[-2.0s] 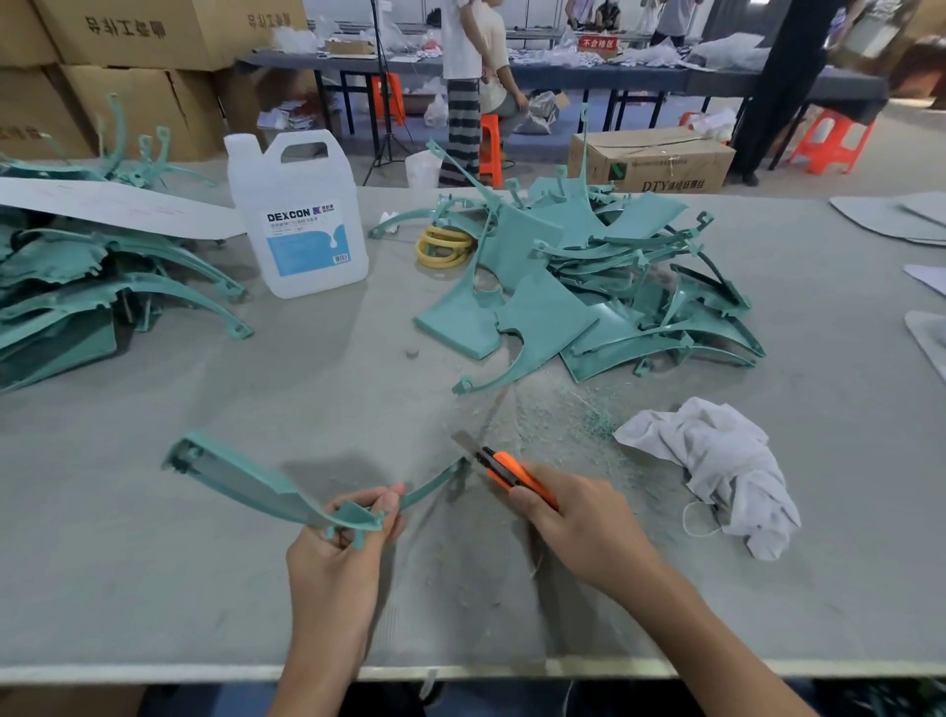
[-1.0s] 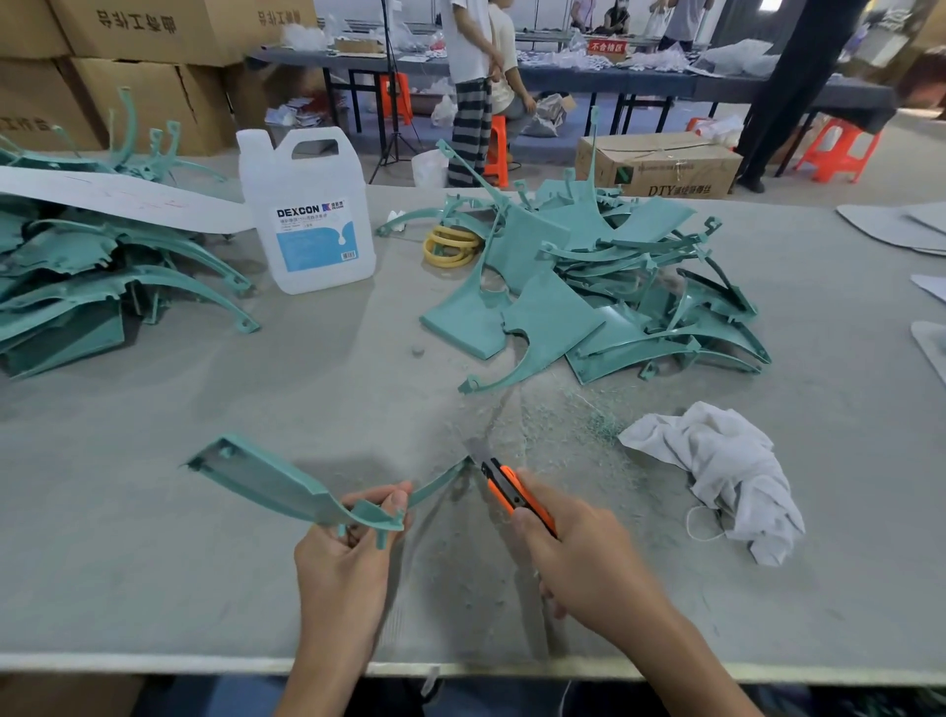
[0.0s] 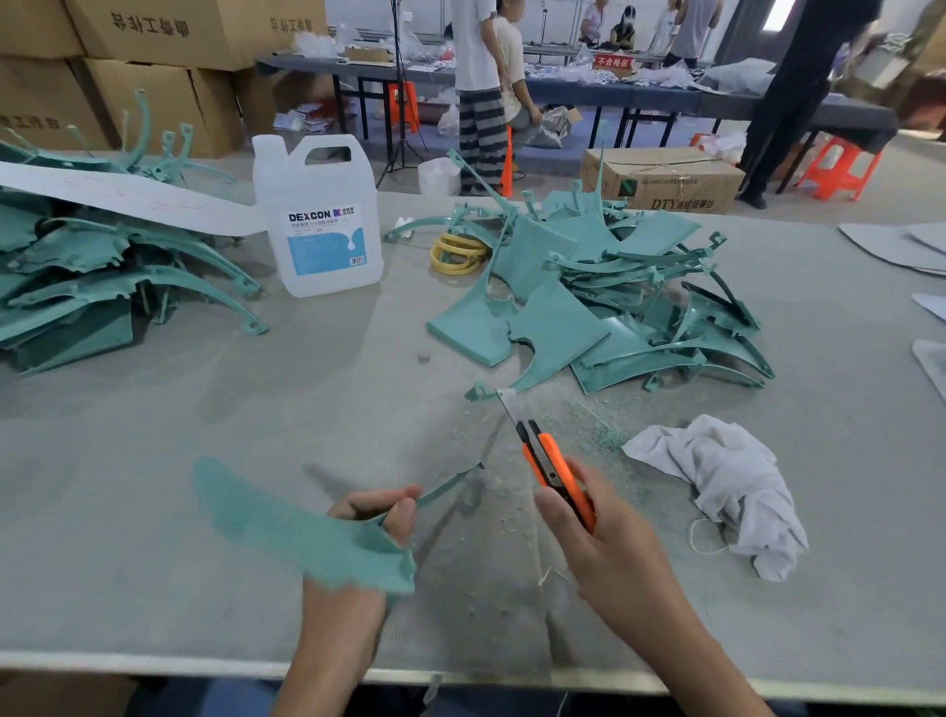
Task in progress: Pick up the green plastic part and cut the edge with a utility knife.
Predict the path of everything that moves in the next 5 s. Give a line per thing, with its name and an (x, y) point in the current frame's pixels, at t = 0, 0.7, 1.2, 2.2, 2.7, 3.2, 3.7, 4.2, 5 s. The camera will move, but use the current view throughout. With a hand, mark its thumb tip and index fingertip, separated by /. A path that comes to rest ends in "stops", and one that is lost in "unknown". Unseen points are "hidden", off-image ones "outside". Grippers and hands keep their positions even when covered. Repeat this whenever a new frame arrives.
green plastic part with curved arm: (303, 535) (433, 574) (390, 514) (401, 487) (413, 486) (409, 481) (389, 480) (378, 469) (401, 489)
orange and black utility knife: (553, 466) (504, 494) (449, 461) (494, 453) (509, 434) (539, 381) (453, 476) (546, 390) (481, 460)
left hand: (418, 505)/(409, 505) (392, 476)/(389, 416) (427, 551)/(379, 470) (396, 516)/(389, 452) (392, 532)/(382, 460) (386, 528)/(377, 459) (384, 511)/(371, 457) (379, 500)/(370, 458) (392, 518)/(382, 455)
right hand: (541, 494)/(537, 476) (457, 590)/(475, 546) (434, 450)/(419, 482) (505, 480)/(498, 476) (508, 442)/(531, 451) (540, 381)/(561, 396) (461, 492)/(463, 500) (546, 388)/(564, 408) (481, 463)/(513, 460)

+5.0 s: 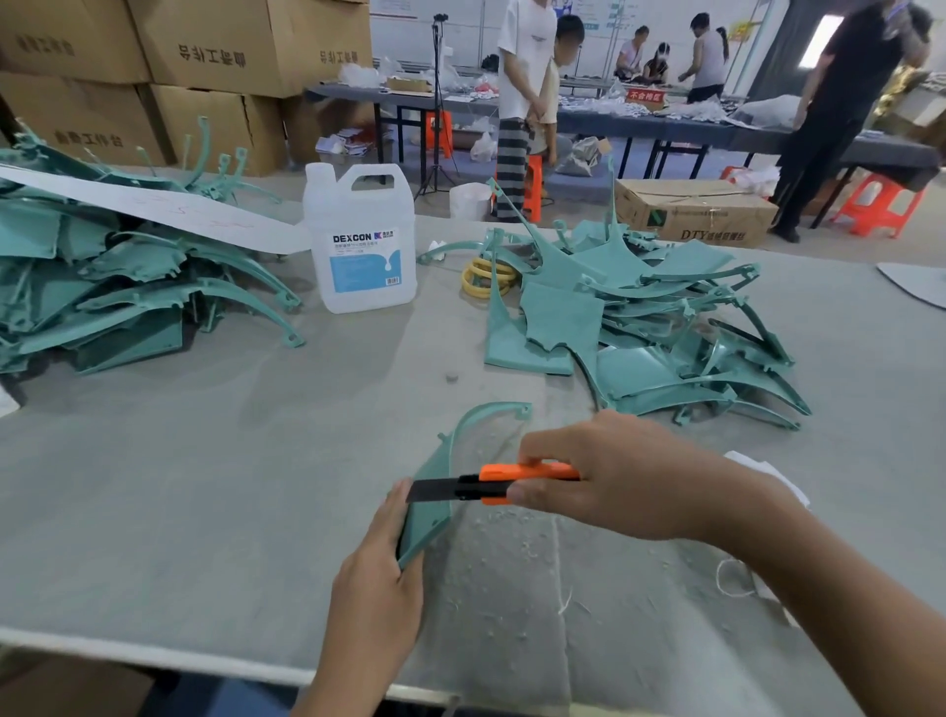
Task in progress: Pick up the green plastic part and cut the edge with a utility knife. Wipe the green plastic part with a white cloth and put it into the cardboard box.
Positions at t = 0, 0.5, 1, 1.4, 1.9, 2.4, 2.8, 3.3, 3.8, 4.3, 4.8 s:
green plastic part with curved arm: (427, 506) (437, 500) (434, 499) (429, 508) (433, 501) (466, 496) (472, 456) (470, 431) (468, 435) stops
orange and black utility knife: (510, 482) (549, 398) (571, 423) (485, 510) (571, 422) (512, 475) (567, 476) (569, 492) (580, 499) (559, 532) (566, 504)
left hand: (417, 534)/(410, 471) (417, 543)/(407, 477) (416, 541)/(406, 473) (418, 542)/(404, 476) (420, 540)/(407, 474) (459, 556)/(450, 470) (475, 584)/(360, 431) (484, 427)/(472, 412) (472, 420)/(447, 422) stops
right hand: (511, 485)/(541, 484) (549, 399)/(574, 410) (573, 425)/(596, 450) (495, 530)/(499, 536) (572, 418)/(591, 438) (480, 499)/(501, 473) (527, 476)/(531, 457) (554, 456)/(532, 481) (560, 461)/(546, 427) (541, 493)/(511, 475) (546, 464)/(520, 435)

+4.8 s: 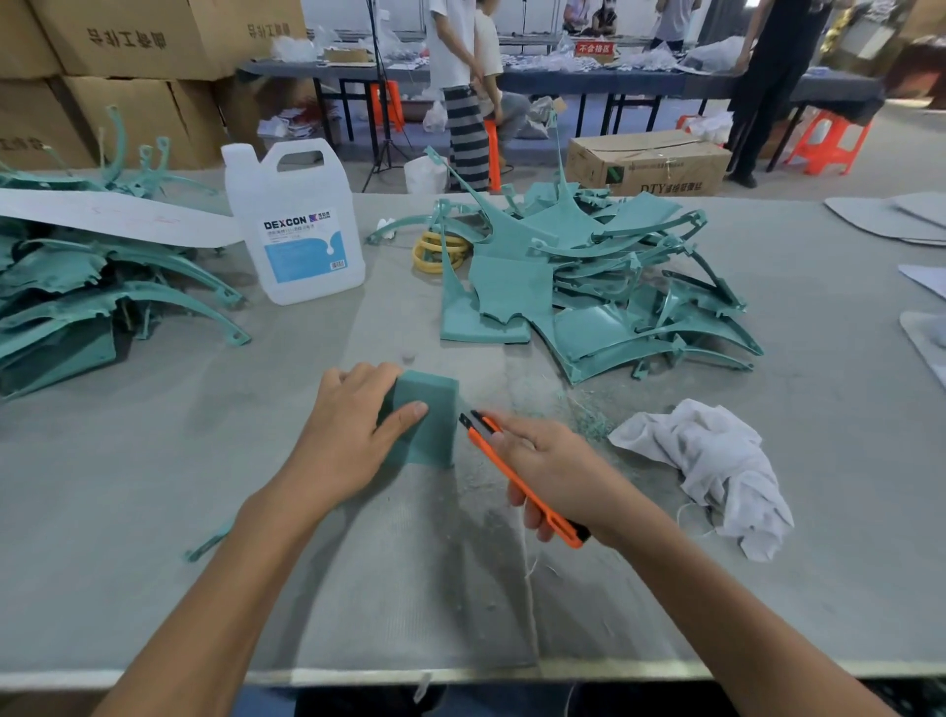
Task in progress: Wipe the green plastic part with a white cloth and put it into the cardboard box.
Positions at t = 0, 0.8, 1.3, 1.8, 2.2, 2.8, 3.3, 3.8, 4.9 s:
green plastic part with curved arm: (420, 420) (403, 418) (411, 349) (485, 359) (526, 426) (425, 378) (472, 400) (450, 487) (438, 409)
orange and black utility knife: (517, 473) (576, 498) stops
white cloth: (717, 466) (693, 447) (643, 397) (403, 409) (475, 376) (495, 478) (581, 473) (419, 366) (538, 407)
left hand: (420, 401)/(399, 403) (374, 414)/(350, 397) (370, 363)/(382, 360) (419, 400)/(491, 388) (441, 423)/(495, 422) (382, 402)/(452, 384) (460, 476)/(412, 383) (478, 492)/(478, 391) (429, 475)/(431, 413)
right hand: (500, 435)/(472, 409) (680, 463)/(686, 453) (616, 397)/(632, 372) (439, 400)/(422, 369) (426, 412)/(410, 385) (512, 409)/(509, 442) (538, 358)/(502, 379) (417, 342)/(402, 349) (564, 318)/(543, 316)

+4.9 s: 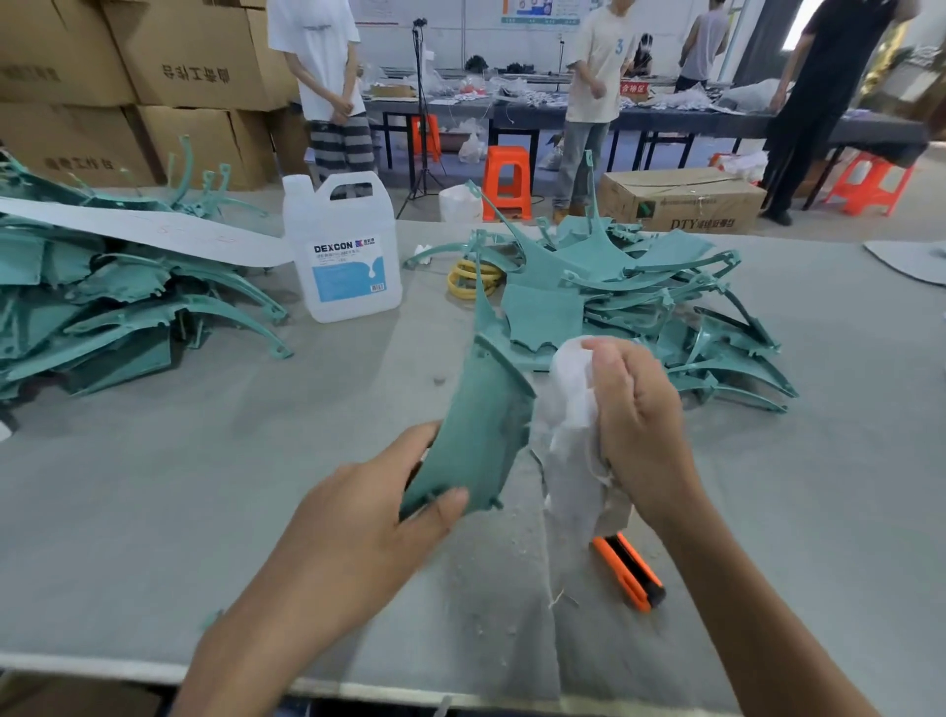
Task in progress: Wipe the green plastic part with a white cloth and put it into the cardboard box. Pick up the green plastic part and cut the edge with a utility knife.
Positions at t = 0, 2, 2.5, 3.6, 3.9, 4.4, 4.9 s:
white cloth: (573, 436) hidden hidden hidden (701, 499) (702, 506) (709, 499)
green plastic part with curved arm: (544, 310) (544, 310) (544, 310) (544, 310) (544, 310) (537, 328) (405, 468)

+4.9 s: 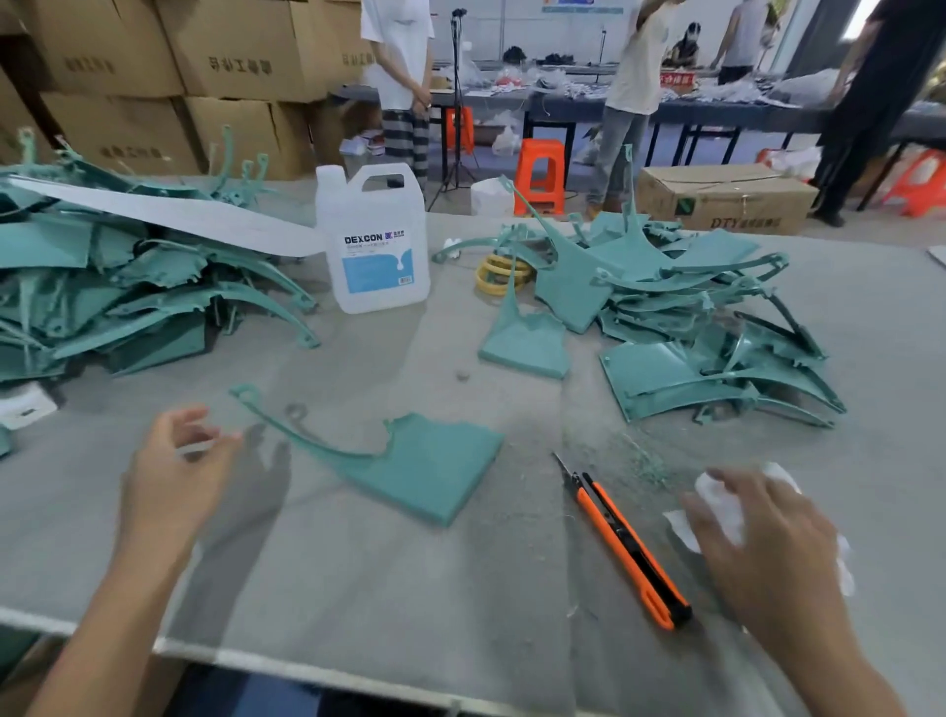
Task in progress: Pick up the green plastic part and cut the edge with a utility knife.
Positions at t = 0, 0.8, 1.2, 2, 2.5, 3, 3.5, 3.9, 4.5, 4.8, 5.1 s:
orange and black utility knife: (625, 544) (652, 502) (583, 525) (536, 533) (545, 474) (521, 470) (511, 441) (522, 429) (563, 438) (544, 461) (587, 484)
white cloth: (746, 517) (770, 538) stops
green plastic part with curved arm: (426, 463) (454, 448) (440, 475) (450, 444) (445, 444) (442, 446) (432, 448) (445, 446) (506, 524) (485, 504) (471, 477)
left hand: (241, 431)/(212, 416) (445, 485)/(451, 433) (433, 512)/(434, 465) (434, 489)/(439, 429) (442, 468)/(439, 429) (442, 465)/(448, 433) (436, 456)/(441, 446) (447, 458)/(455, 429) (500, 598)/(501, 489) (530, 556)/(487, 475) (497, 513)/(466, 450)
right hand: (697, 496)/(713, 490) (647, 548)/(656, 510) (584, 573)/(572, 516) (540, 555)/(546, 542) (538, 494)/(547, 496) (521, 486)/(527, 494) (513, 451)/(513, 455) (523, 443)/(521, 447) (547, 471)/(555, 454) (530, 499)/(540, 476) (588, 499)/(607, 500)

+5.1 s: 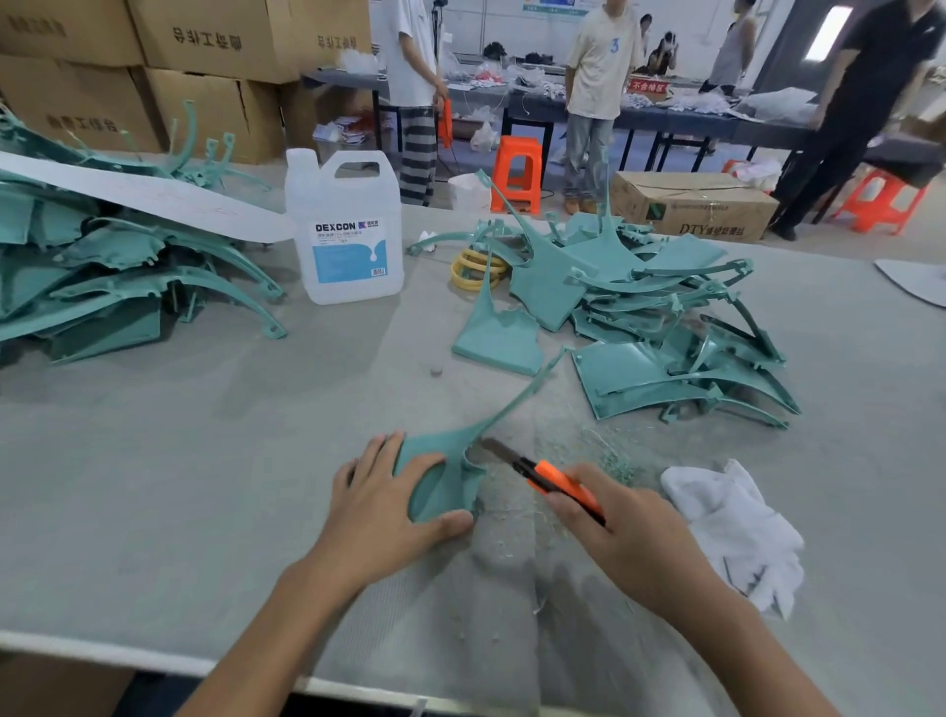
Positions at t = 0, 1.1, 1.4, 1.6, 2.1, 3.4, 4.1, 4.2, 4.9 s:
orange and black utility knife: (556, 480) (538, 489) (540, 492) (552, 476) (562, 496) (548, 508) (554, 504) (557, 497) (551, 497)
green plastic part with curved arm: (440, 473) (440, 475) (441, 474) (441, 473) (457, 482) (455, 476) (478, 492) stops
left hand: (466, 510)/(436, 446) (465, 511)/(418, 434) (467, 512)/(418, 435) (465, 512)/(425, 438) (479, 536)/(466, 458) (468, 535)/(431, 443) (517, 535)/(452, 437) stops
right hand: (557, 496)/(575, 496) (539, 500)/(560, 497) (543, 503)/(563, 496) (551, 490)/(573, 493) (565, 511)/(578, 510) (552, 524)/(562, 520) (552, 517)/(576, 520) (556, 506)/(580, 510) (554, 507)/(583, 509)

